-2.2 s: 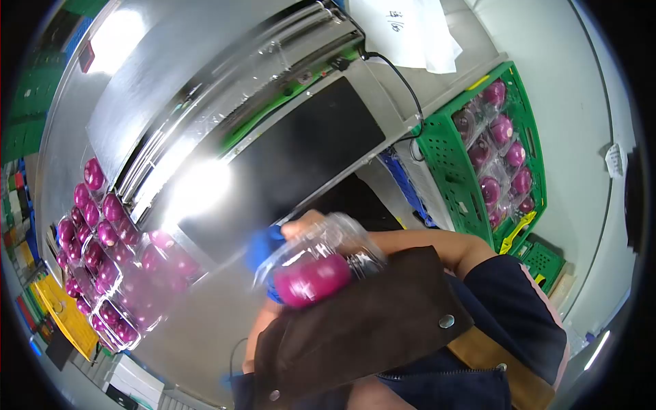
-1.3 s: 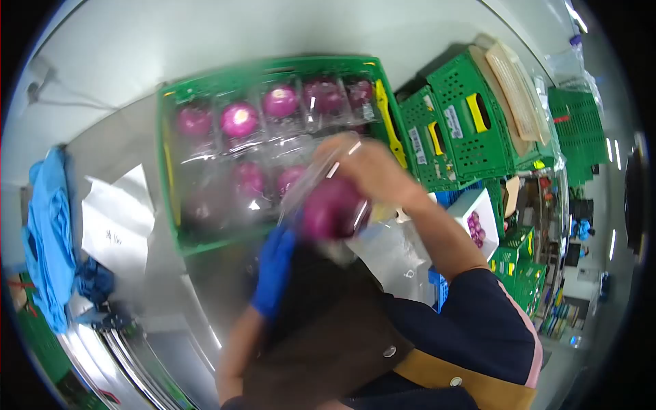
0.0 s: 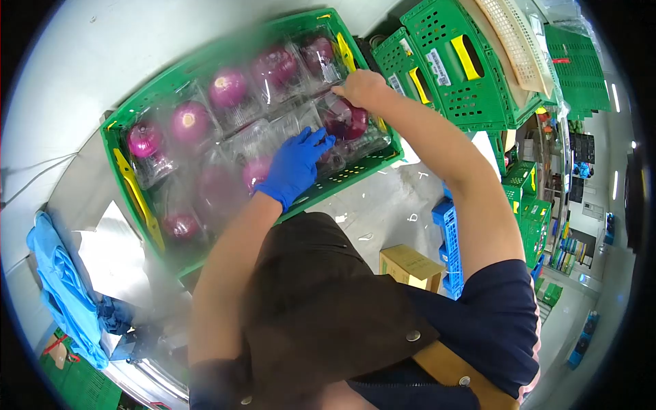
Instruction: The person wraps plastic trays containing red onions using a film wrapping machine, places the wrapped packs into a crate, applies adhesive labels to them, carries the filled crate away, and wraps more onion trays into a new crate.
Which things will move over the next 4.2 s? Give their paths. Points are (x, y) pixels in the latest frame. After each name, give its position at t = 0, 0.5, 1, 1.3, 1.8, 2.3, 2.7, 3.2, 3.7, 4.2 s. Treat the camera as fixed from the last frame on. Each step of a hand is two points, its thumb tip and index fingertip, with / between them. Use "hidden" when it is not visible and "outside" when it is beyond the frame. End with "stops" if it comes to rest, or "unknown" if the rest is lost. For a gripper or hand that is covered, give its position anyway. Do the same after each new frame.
white sheet of adhesive labels: (113, 261) (113, 261) (113, 261) (113, 265) (116, 312) (136, 292) (160, 231) (179, 225) (210, 234) (240, 232)
left hand: (310, 162)/(333, 139) (313, 169)/(332, 142) (238, 238)/(235, 218) (145, 312)/(138, 298) (109, 334)/(116, 328) (138, 306)/(144, 297) (143, 315)/(123, 313) (143, 332)/(115, 322) (145, 317)/(132, 305) (194, 283)/(163, 256)
right hand: (342, 100)/(356, 95) (330, 118)/(329, 97) (216, 149)/(209, 131) (124, 254)/(117, 238) (114, 323)/(91, 321) (134, 284)/(95, 218) (162, 227)/(135, 217) (185, 222)/(152, 206) (206, 230)/(193, 222) (227, 202)/(220, 195)

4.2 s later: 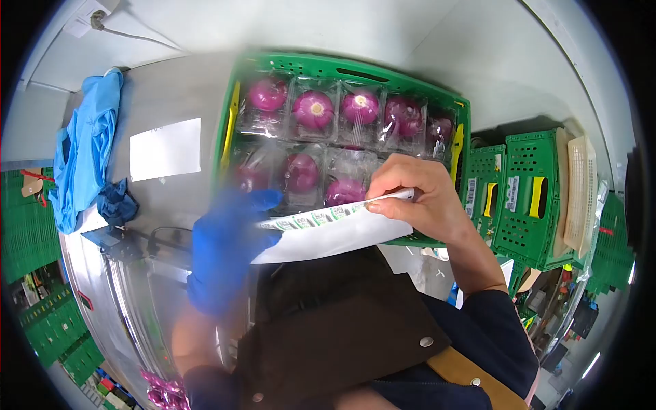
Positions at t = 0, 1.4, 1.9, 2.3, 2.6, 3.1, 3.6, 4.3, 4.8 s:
white sheet of adhesive labels: (323, 228) (328, 269) (327, 273) (326, 273) (323, 274) (308, 271) (296, 265) (320, 258) (329, 267)
left hand: (278, 242)/(268, 203) (302, 245)/(295, 242) (300, 255)/(294, 249) (290, 257)/(286, 252) (277, 260)/(272, 256) (250, 267)/(248, 262) (236, 252)/(233, 247) (256, 257)/(245, 222) (260, 251)/(253, 235)
right hand: (375, 204)/(374, 196) (430, 114)/(431, 119) (431, 109)/(440, 106) (400, 96)/(401, 84) (366, 92)/(360, 85) (316, 85)/(301, 79) (257, 82)/(239, 74) (327, 237)/(340, 227) (363, 242)/(359, 231)

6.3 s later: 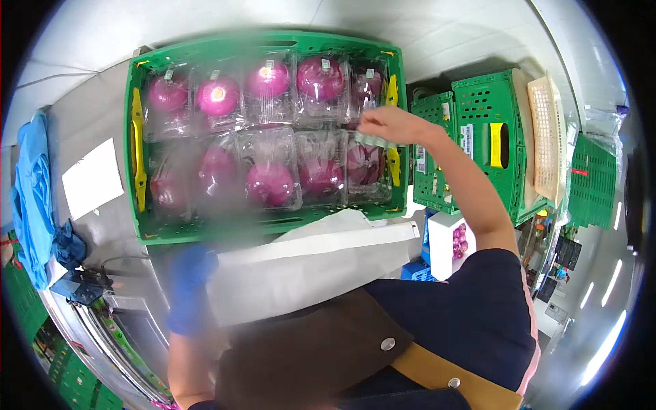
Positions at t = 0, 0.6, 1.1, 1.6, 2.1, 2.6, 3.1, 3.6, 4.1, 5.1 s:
green plastic crate of onion packs: (269, 131) (269, 131) (269, 131) (269, 131) (269, 131) (269, 131) (267, 132) (264, 131) (256, 129) (297, 145)
white sheet of adhesive labels: (308, 269) (306, 271) (281, 275) (259, 274) (117, 268) (44, 195) (77, 184) (77, 184) (77, 184) hidden
left hand: (205, 258)/(208, 258) (208, 270)/(208, 266) (194, 287)/(196, 282) (181, 299)/(181, 295) (92, 346)/(90, 329) (61, 259)/(59, 250) (65, 235)/(62, 253) (137, 143)/(134, 143) (138, 146)/(133, 142) (229, 116)/(232, 118)
right hand: (362, 130)/(370, 131) (320, 145)/(323, 128) (231, 129)/(220, 117) (187, 129)/(170, 127) (159, 160)/(149, 166) (169, 174)/(157, 162) (401, 145)/(415, 130) (393, 113)/(411, 97) (359, 87)/(376, 68) (422, 177)/(419, 181)

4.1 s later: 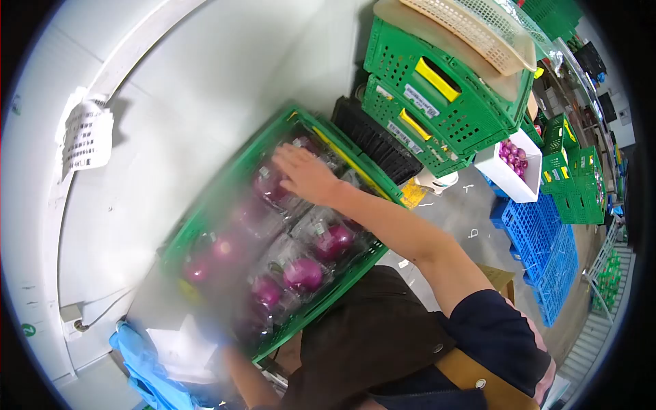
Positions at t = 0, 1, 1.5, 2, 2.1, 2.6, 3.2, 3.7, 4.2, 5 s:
green plastic crate of onion packs: (275, 238) (318, 232) (439, 269) (511, 286) (513, 287) (554, 251) (587, 242) (595, 236) (614, 240) (620, 211)
left hand: (206, 308)/(202, 307) (236, 264)/(240, 263) unknown
right hand: (286, 176)/(283, 152) (392, 188)/(398, 187) unknown

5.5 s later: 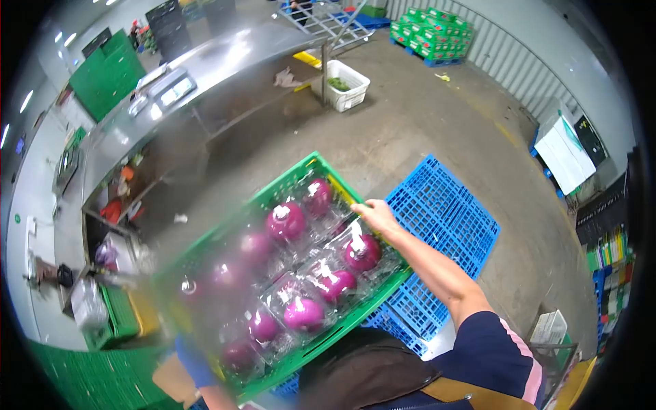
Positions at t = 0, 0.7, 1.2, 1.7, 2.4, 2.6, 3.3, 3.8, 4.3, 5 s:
green plastic crate of onion packs: (285, 277) (280, 267) (272, 263) (274, 267) (276, 268) (277, 267) (255, 264) stops
left hand: (178, 335)/(188, 335) (188, 332)/(190, 333) (217, 354)/(214, 355) (218, 357)/(209, 358) (224, 361)/(214, 363) (223, 365)/(216, 365) outside outside outside outside
right hand: (353, 208)/(361, 214) (347, 204)/(352, 195) (378, 234)/(377, 223) (382, 235)/(381, 227) (382, 237)/(382, 227) (382, 237)/(382, 227) outside unknown

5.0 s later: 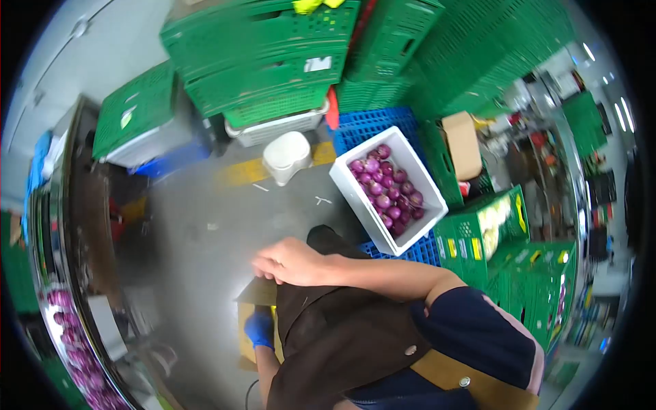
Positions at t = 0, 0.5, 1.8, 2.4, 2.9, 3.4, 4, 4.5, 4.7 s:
empty green plastic crate: (395, 39) (395, 39) (394, 15) (422, 18) (386, 70) (116, 134) (26, 125) (85, 90) (82, 99)
left hand: (261, 315)/(258, 310) (237, 259)/(237, 254) (365, 58)/(368, 59) (347, 69)/(350, 70) (316, 146)/(319, 144) (166, 243)/(183, 237) (99, 194)/(113, 191) (82, 150)/(94, 145) (77, 146)/(89, 143)
right hand: (257, 263)/(266, 276) (302, 213)/(301, 213) (442, 10)/(440, 16) (464, 3)/(463, 14) (441, 38)/(451, 68) (121, 105)/(144, 101) unknown

